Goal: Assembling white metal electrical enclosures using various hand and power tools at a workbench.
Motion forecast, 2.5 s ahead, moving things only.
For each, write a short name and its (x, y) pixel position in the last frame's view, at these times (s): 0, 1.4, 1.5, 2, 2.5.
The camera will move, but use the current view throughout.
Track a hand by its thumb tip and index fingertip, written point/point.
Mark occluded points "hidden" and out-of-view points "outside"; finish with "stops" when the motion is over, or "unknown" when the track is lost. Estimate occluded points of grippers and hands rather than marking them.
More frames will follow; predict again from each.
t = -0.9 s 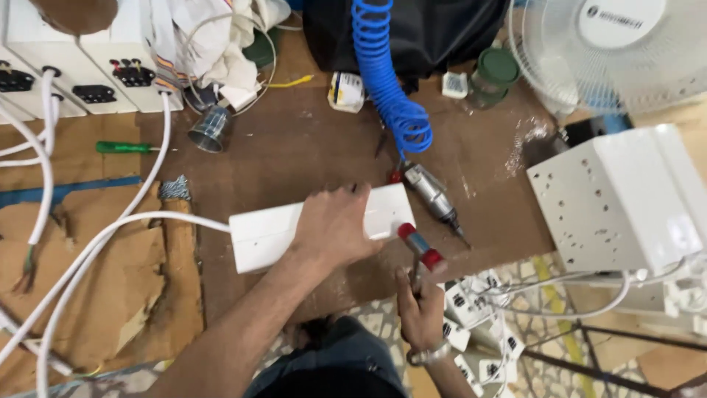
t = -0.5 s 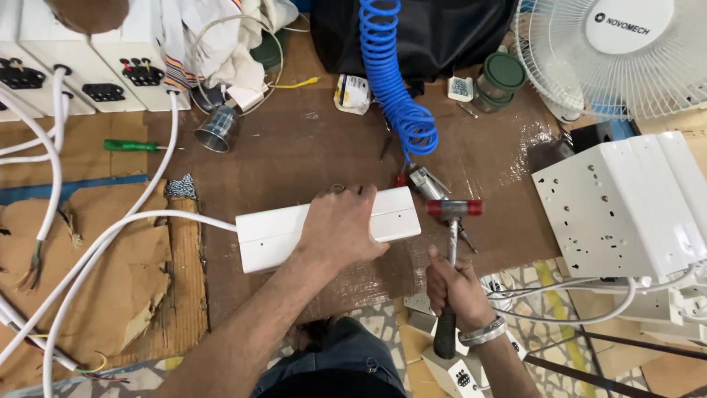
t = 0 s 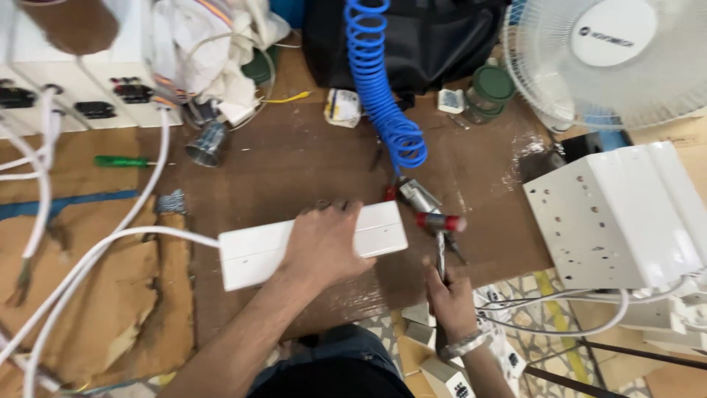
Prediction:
long white metal enclosure with cable: (313, 244) (298, 257) (298, 257) (316, 251) (320, 259)
red-headed mallet: (441, 261) (476, 216) stops
pneumatic screwdriver with blue coiled hose: (422, 200) (466, 244) (437, 254) (473, 233) (436, 243)
left hand: (366, 260)/(351, 214) (154, 238)/(156, 232) (193, 244)/(186, 230) (285, 268)/(276, 235) (275, 263)/(263, 236)
right hand: (427, 264)/(432, 290) (470, 251)/(448, 251) (460, 251)/(433, 249) (461, 233)/(460, 235) (425, 262)/(454, 244)

